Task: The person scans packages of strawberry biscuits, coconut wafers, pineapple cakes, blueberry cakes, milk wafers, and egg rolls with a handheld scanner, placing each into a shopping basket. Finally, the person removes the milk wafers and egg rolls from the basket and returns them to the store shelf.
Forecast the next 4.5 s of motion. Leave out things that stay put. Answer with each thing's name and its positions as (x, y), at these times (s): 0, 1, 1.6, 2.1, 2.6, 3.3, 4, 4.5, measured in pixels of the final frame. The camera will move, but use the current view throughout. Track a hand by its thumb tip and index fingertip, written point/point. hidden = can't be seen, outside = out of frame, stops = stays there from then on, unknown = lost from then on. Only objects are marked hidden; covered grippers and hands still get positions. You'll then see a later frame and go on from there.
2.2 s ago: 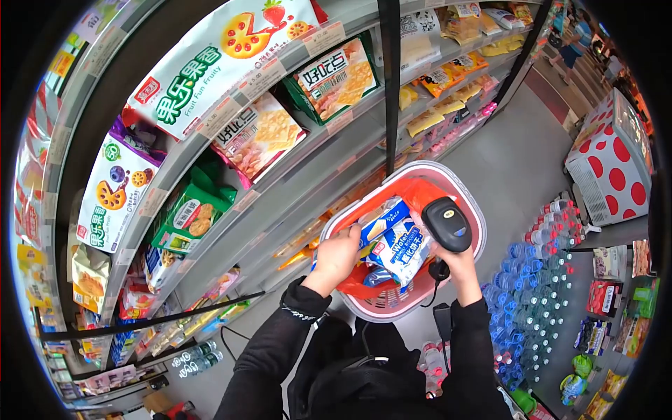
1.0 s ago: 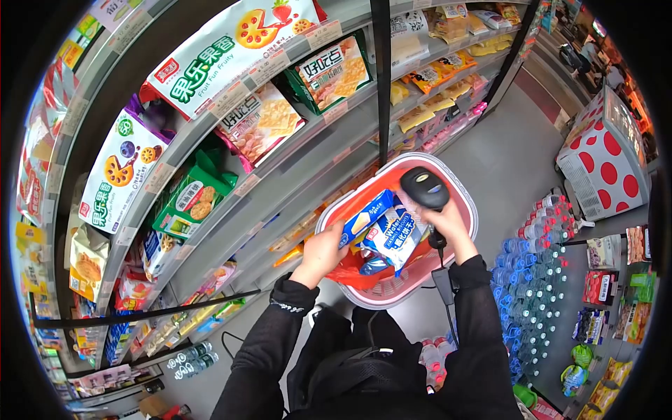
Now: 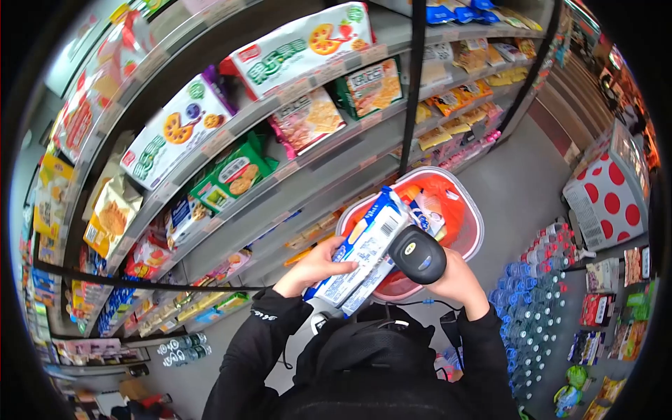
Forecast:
black handheld barcode scanner: (418, 255) (361, 240) (247, 252) (234, 256) (232, 253) (244, 258) (289, 285) (298, 257)
blue and white wafer pack: (360, 252) (291, 277) (209, 281) (202, 283) (196, 278) (210, 286) (248, 289) (273, 261)
left hand: (358, 267)/(358, 247) (272, 307)/(272, 280) (204, 296)/(203, 285) (196, 299)/(195, 288) (194, 299)/(177, 271) (185, 296)/(195, 286) (222, 296)/(232, 291) (252, 273)/(253, 268)
right hand: (420, 277)/(422, 259) (348, 261)/(351, 249) (235, 268)/(248, 249) (227, 275)/(233, 262) (224, 272)/(231, 255) (234, 278)/(244, 256) (280, 303)/(284, 291) (299, 273)/(301, 258)

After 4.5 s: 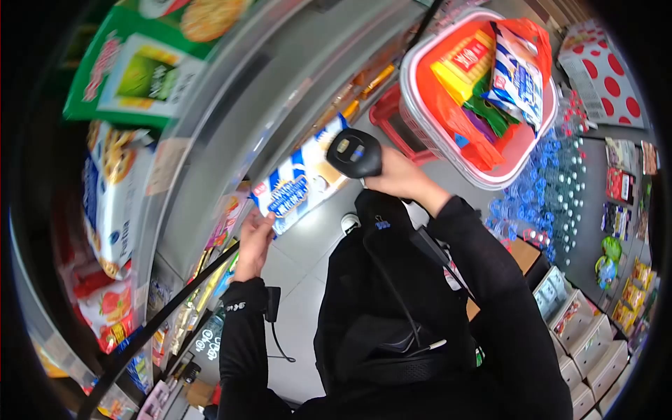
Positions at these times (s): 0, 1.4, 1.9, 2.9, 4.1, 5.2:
black handheld barcode scanner: (355, 153) hidden (312, 121) (405, 278) (566, 114) (610, 171)
blue and white wafer pack: (518, 77) (518, 77) (518, 77) (518, 77) (515, 82) (502, 128)
left hand: (271, 214)/(265, 205) (244, 158)/(242, 159) (273, 200)/(247, 173) (283, 324)/(280, 310) (527, 81)/(511, 58) (525, 128)/(520, 129)
right hand: (369, 181)/(359, 154) (276, 106)/(272, 95) (329, 140)/(327, 126) (410, 313)/(419, 295) (566, 140)/(561, 126) (614, 207)/(606, 154)

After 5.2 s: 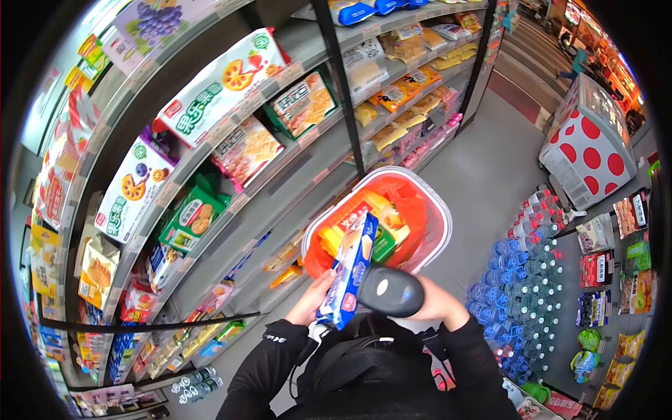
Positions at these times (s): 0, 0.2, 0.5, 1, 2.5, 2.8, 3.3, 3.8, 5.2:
black handheld barcode scanner: (391, 291) (384, 285) (323, 310) (242, 331) (228, 306) (246, 303) (277, 254) (274, 241) (267, 277)
blue and white wafer pack: (349, 270) (304, 283) (264, 300) (219, 332) (225, 328) (236, 305) (255, 262) (252, 261) (260, 252)
left hand: (332, 271)/(343, 271) (294, 295)/(317, 291) (247, 310)/(281, 305) (202, 343)/(226, 342) (207, 335)/(206, 319) (223, 313)/(220, 295) (245, 283)/(245, 267) (241, 271)/(240, 261) (239, 338)/(240, 326)
right hand: (396, 318)/(387, 278) (385, 314)/(378, 282) (329, 335)/(322, 307) (249, 354)/(242, 331) (227, 324)/(229, 312) (246, 319)/(248, 307) (271, 267)/(273, 263) (265, 250)/(268, 248) (265, 293)/(268, 291)

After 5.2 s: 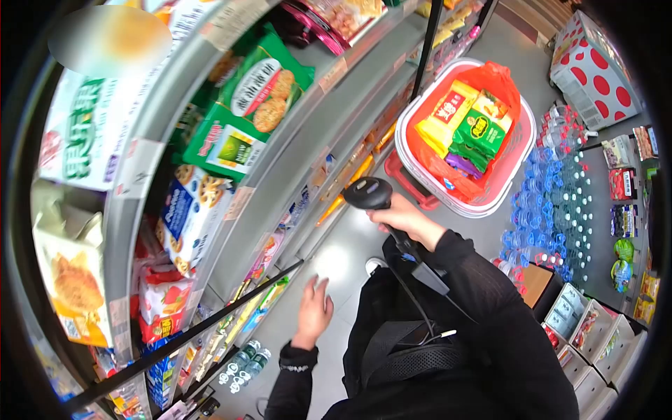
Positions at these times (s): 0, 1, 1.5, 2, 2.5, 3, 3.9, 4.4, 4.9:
black handheld barcode scanner: (368, 193) (393, 322) (472, 266) (532, 149) (497, 98) (502, 97) (581, 149) (590, 158) (590, 166)
green pineapple cake pack: (482, 130) (482, 130) (482, 130) (482, 130) (482, 131) (480, 127) (490, 152) (532, 210) (560, 204)
left hand: (327, 299)/(326, 281) (315, 348)/(312, 340) (330, 319)/(325, 311) (462, 199)/(456, 188) (470, 142)/(471, 149) (482, 136)/(472, 139) (455, 148)/(452, 143) (512, 148)/(516, 139) (532, 138)/(538, 128)
right hand: (372, 217)/(371, 215) (411, 345)/(402, 320) (481, 295)/(476, 261) (541, 173)/(531, 150) (504, 111)/(500, 104) (511, 112)/(504, 108) (592, 179)/(575, 141) (599, 192)/(581, 148) (601, 193)/(585, 166)

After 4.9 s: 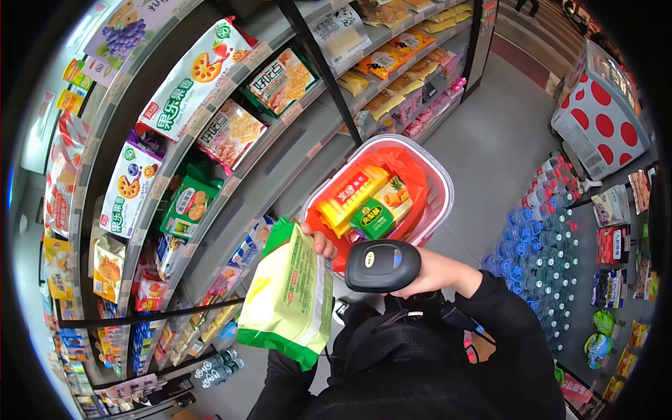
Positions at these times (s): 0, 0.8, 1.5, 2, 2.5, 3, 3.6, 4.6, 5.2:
black handheld barcode scanner: (382, 266) (355, 268) (303, 304) (282, 298) (325, 278) (307, 261) (267, 252) (313, 212) (352, 218)
green pineapple cake pack: (288, 294) (278, 306) (276, 286) (249, 299) (290, 277) (281, 265) (264, 247) (285, 218) (302, 191)
left hand: (293, 243)/(317, 231) (269, 263)/(286, 248) (238, 285)/(256, 278) (221, 306)/(236, 301) (258, 289)/(272, 284) (253, 281)/(266, 278) (240, 259)/(251, 258) (265, 233)/(275, 231) (277, 198)/(281, 195)
right hand: (394, 296)/(376, 265) (367, 294)/(354, 279) (312, 334)/(295, 293) (290, 326)/(279, 292) (333, 306)/(321, 271) (318, 283)/(303, 254) (274, 268)/(265, 244) (313, 234)/(310, 202) (343, 222)/(344, 212)

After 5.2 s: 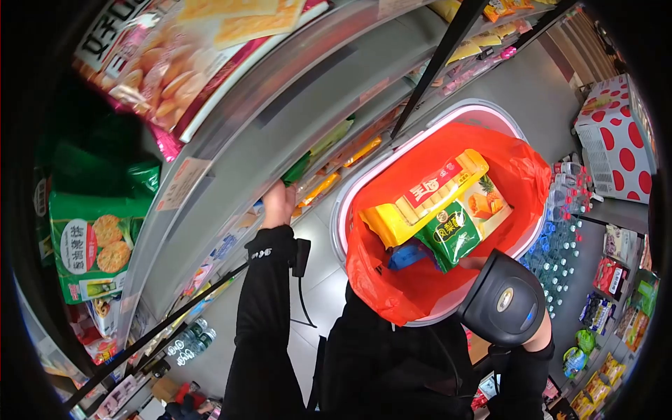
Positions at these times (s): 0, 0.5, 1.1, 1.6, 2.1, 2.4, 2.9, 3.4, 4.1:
black handheld barcode scanner: (504, 300) (515, 301) (535, 298) (521, 257) (499, 203) (500, 202) (519, 220) (565, 347) (570, 378)
green pineapple cake pack: (463, 222) (463, 222) (463, 222) (463, 222) (455, 226) (452, 224) (464, 234) (439, 243) outside
left hand: (273, 161)/(279, 155) (274, 166)/(262, 158) (271, 163)/(260, 155) (318, 260)/(315, 232) (440, 251)/(437, 239) (449, 233)/(443, 228) (466, 248)/(460, 239) (390, 262)/(407, 235) (338, 397)/(466, 341)
right hand: (484, 302)/(475, 269) (510, 325)/(490, 280) (524, 308)/(530, 272) (521, 290)/(519, 253) (509, 228)/(505, 216) (510, 224)/(506, 218) (530, 248)/(519, 222) (565, 371)/(568, 319) (545, 415)/(575, 366)

